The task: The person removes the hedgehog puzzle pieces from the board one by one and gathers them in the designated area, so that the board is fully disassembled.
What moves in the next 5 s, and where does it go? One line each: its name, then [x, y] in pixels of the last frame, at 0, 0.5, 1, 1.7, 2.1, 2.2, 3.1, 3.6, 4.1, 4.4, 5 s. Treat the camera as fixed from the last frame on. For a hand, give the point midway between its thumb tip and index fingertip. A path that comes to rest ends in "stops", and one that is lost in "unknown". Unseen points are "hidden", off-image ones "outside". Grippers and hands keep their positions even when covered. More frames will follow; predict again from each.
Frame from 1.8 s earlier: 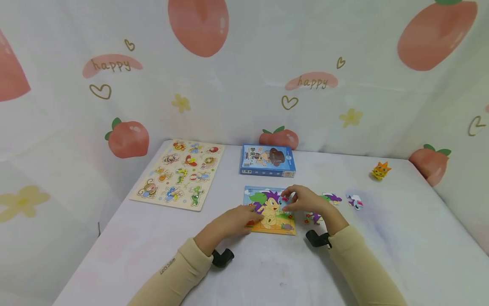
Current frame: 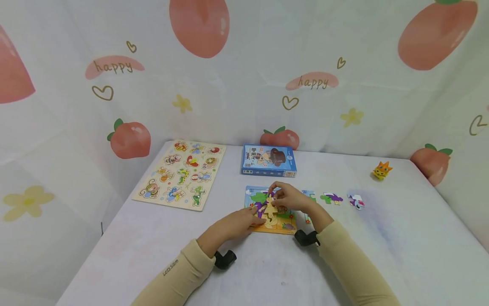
puzzle piece with hedgehog's tan chest: [270, 207] [287, 205] [307, 208] [329, 214] [336, 218] stops
right hand: [268, 200] [284, 198] [304, 199] [327, 207] [335, 210] [336, 211] [336, 215] stops

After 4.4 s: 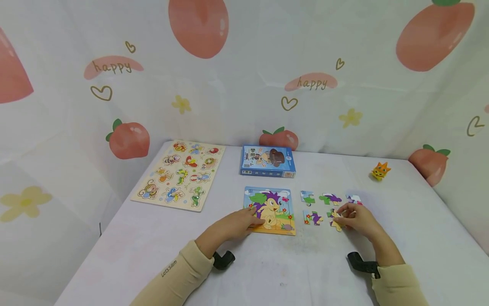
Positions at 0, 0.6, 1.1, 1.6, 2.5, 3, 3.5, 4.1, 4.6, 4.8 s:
puzzle piece with hedgehog's nose and red flower: [283, 210] [283, 210] [283, 210] [283, 210] [282, 210] [281, 209] [283, 207] [310, 202] [332, 203] [342, 205]
right hand: [335, 218] [335, 219] [334, 211] [304, 201] [282, 209] [283, 206] [286, 204] [315, 199] [337, 200] [346, 202]

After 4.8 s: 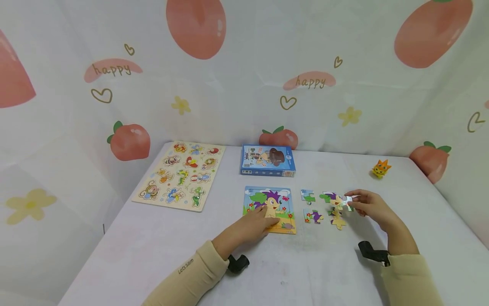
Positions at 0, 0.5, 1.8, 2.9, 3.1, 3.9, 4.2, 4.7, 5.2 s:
puzzle piece with hedgehog's nose and red flower: [342, 203] [354, 210] [360, 219] stops
right hand: [346, 200] [359, 209] [367, 218] [365, 220] [365, 219] [344, 203] [315, 201] [276, 200] [256, 213]

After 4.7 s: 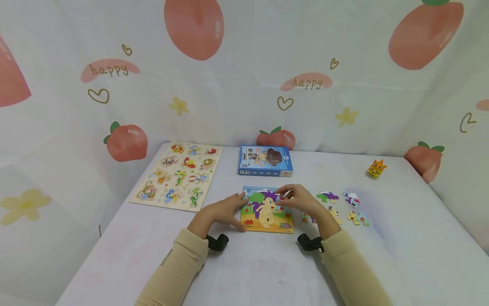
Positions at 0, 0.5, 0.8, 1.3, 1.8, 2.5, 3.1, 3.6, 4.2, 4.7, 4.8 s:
orange corner puzzle piece with red leaf: [250, 221] [250, 221] [250, 221] [250, 219] [250, 218] [262, 218] [292, 222] [310, 231] [315, 238] stops
right hand: [274, 200] [254, 213] [251, 217] [249, 217] [250, 214] [262, 211] [292, 216] [310, 224] [314, 232] stops

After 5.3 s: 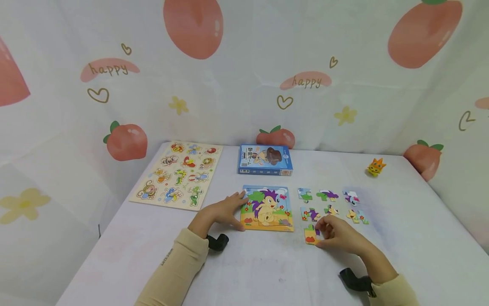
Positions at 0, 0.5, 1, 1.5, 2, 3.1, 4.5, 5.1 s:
puzzle piece with hedgehog's belly and feet: [267, 220] [267, 220] [267, 220] [267, 220] [266, 219] [266, 216] [301, 226] [328, 233]
right hand: [314, 238] [314, 238] [303, 225] [274, 213] [265, 216] [268, 217] [303, 224] [331, 229]

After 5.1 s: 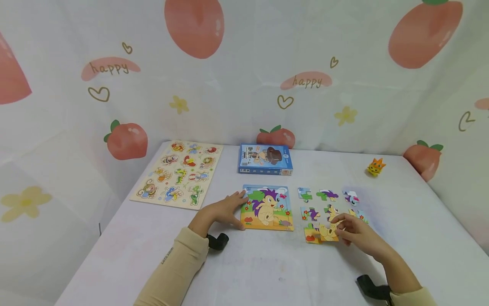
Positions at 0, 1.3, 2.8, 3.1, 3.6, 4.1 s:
puzzle piece with hedgehog's belly and feet: [328, 232] [338, 238] stops
right hand: [331, 229] [341, 237] [343, 239] [343, 238] [331, 219] [300, 212]

